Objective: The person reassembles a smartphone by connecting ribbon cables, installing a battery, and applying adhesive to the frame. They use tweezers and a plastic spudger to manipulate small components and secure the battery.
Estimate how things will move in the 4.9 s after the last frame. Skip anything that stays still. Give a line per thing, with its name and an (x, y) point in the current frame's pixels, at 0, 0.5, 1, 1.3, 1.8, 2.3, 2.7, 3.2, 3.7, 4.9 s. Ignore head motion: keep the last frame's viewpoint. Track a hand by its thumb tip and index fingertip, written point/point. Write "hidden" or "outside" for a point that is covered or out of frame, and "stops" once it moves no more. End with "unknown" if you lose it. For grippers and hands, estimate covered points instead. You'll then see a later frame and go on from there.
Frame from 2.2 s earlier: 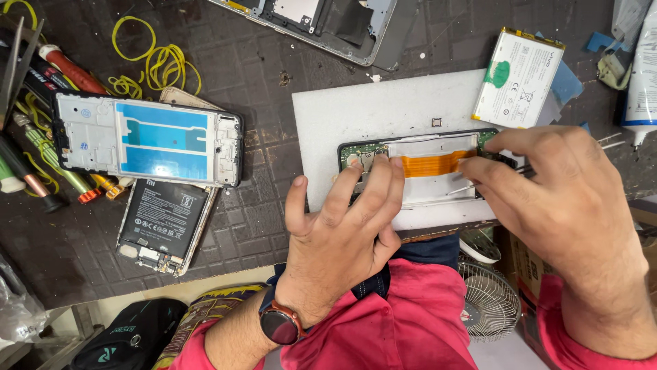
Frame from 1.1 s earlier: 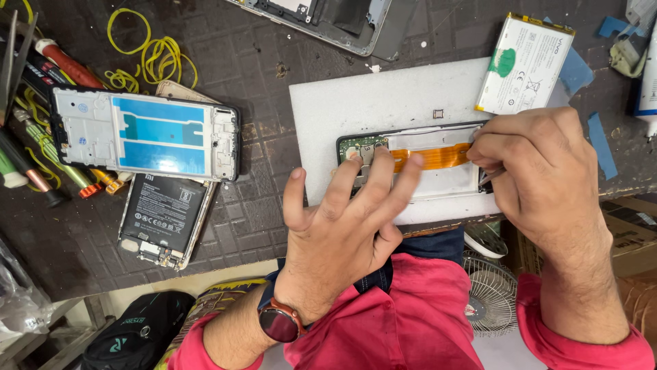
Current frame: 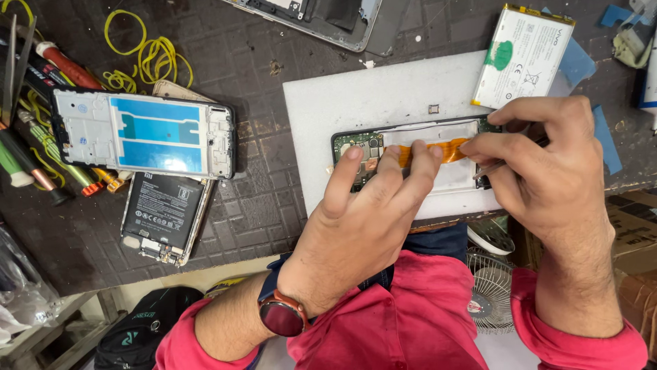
metal tweezers: (485, 171) (482, 170) (506, 169) (497, 191) (509, 199) (483, 225) (484, 227) (496, 215) stops
left hand: (404, 190)/(420, 142) (402, 188)/(407, 150) (405, 185)/(429, 137) (403, 185)/(404, 158) (402, 185)/(416, 148) (413, 184)/(415, 147) (410, 190)/(451, 140) (414, 184)/(459, 132) (414, 183)/(458, 132) (410, 188)/(454, 141)
right hand: (492, 152)/(472, 142) (489, 149)/(472, 146) (483, 156)/(470, 153) (486, 161)/(479, 151) (495, 171)/(502, 158) (475, 194)/(483, 179) (490, 189)/(483, 175) (483, 194)/(496, 154) (499, 195)/(487, 150) (504, 194)/(515, 152)

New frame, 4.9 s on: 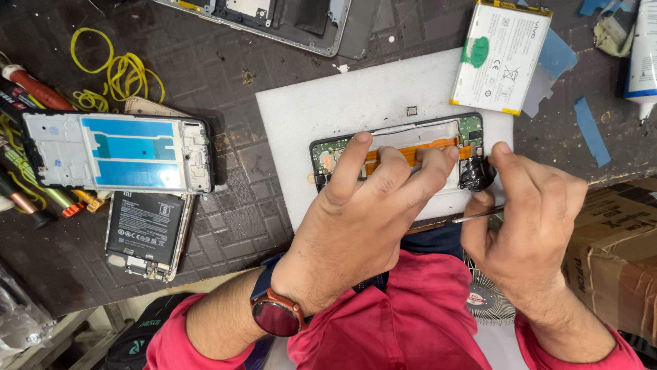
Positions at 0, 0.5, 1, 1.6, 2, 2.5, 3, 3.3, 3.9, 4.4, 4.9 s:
white Vivo battery: (501, 58) (501, 58) (501, 58) (501, 58) (506, 58) (543, 55) (410, 163) (412, 172) (409, 170) (406, 166) (406, 166)
metal tweezers: (480, 215) (470, 222) (512, 146) (577, 27) stops
left hand: (395, 191)/(436, 141) (398, 186)/(438, 137) (395, 191)/(445, 142) (359, 227)/(344, 176) (374, 229)/(328, 155) (370, 227)/(358, 169) (365, 230)/(341, 171) (368, 230)/(342, 173) (371, 226)/(366, 188) (369, 231)/(362, 187) (328, 237)/(300, 165)
right hand: (493, 191)/(501, 148) (494, 203)/(473, 147) (530, 169)/(547, 126) (602, 95)/(607, 29) (509, 80)/(582, 18) (561, 51)/(581, 24) (407, 135)/(406, 105) (399, 151)/(397, 122) (409, 193)/(400, 163) (421, 160)/(409, 131) (417, 119)/(408, 101)

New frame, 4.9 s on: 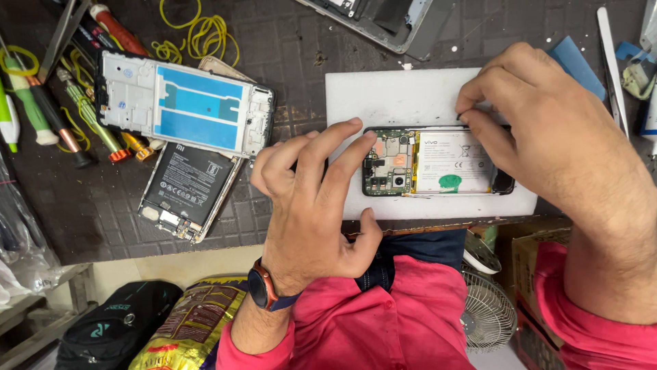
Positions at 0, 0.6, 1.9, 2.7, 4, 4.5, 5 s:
small square camera bracket: (459, 116) hidden hidden (374, 166) stops
left hand: (370, 213)/(367, 137) (334, 205)/(333, 128) (336, 184)/(336, 155) (372, 180)/(364, 176) (375, 176)/(361, 189) (365, 184)/(362, 166) (371, 180)/(366, 169)
right hand: (473, 120)/(470, 101) (404, 176)/(377, 161) (415, 178)/(376, 156) (403, 194)/(390, 178) (407, 194)/(399, 183) stops

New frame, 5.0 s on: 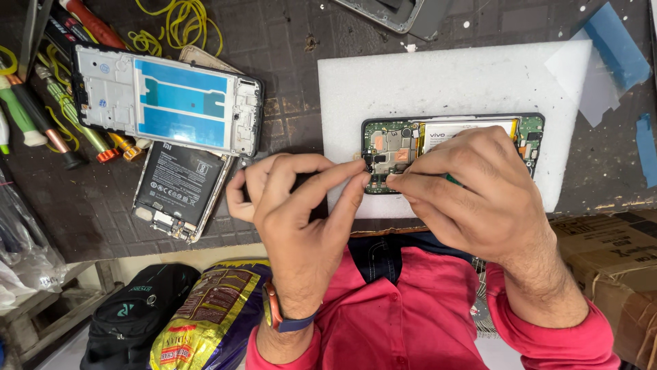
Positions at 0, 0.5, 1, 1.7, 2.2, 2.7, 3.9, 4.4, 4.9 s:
left hand: (364, 178)/(358, 166) (365, 182)/(364, 168) (348, 189)/(360, 171) (372, 178)/(363, 158) (374, 176)/(368, 167) (365, 174)/(363, 164) (372, 180)/(361, 158) (369, 186)/(369, 169) (365, 183)/(361, 168)

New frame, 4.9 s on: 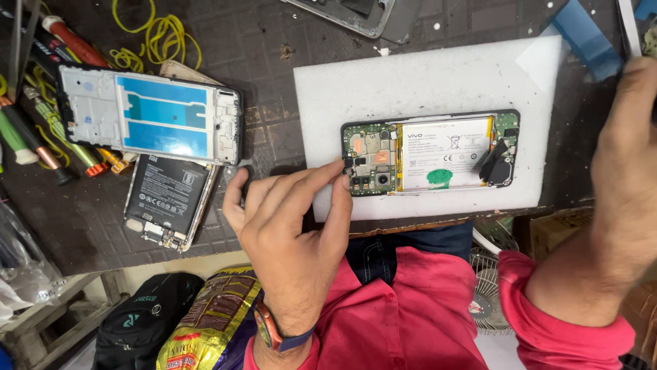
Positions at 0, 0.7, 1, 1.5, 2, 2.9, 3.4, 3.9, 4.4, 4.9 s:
metal tweezers: (629, 29) (542, 70) (495, 93) (399, 139) (407, 135) (420, 131) (423, 132) (423, 134) (430, 142) (456, 143)
left hand: (343, 180)/(337, 165) (341, 176)/(336, 163) (336, 179)/(333, 165) (339, 180)/(334, 165) (342, 178)/(336, 166) (344, 174)/(336, 168) (350, 181)/(343, 178) (348, 176)/(340, 164) (347, 167)/(337, 171) (345, 166)/(335, 182)

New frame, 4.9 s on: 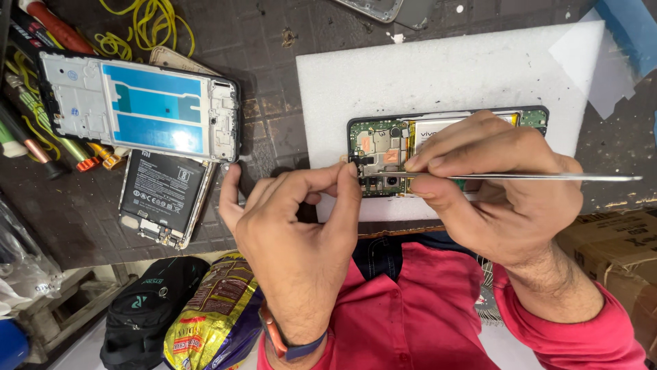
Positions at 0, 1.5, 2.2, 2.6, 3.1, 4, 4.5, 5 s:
metal tweezers: (498, 177) (509, 176) (340, 105) (317, 121) (272, 117) (257, 132) (259, 120) (267, 107)
left hand: (352, 168)/(341, 185) (358, 200)/(351, 174) (366, 200)/(345, 176) (368, 200)/(346, 177) (369, 197)/(351, 176) (369, 197)/(353, 178) (372, 198)/(354, 177) (350, 181)/(345, 167)
right hand: (414, 177)/(448, 157) (433, 184)/(466, 150) (343, 169)/(336, 128) (339, 174)/(333, 133) (318, 166)/(303, 128) (301, 165)/(287, 132) (298, 150)/(291, 124) (302, 139)/(291, 112)

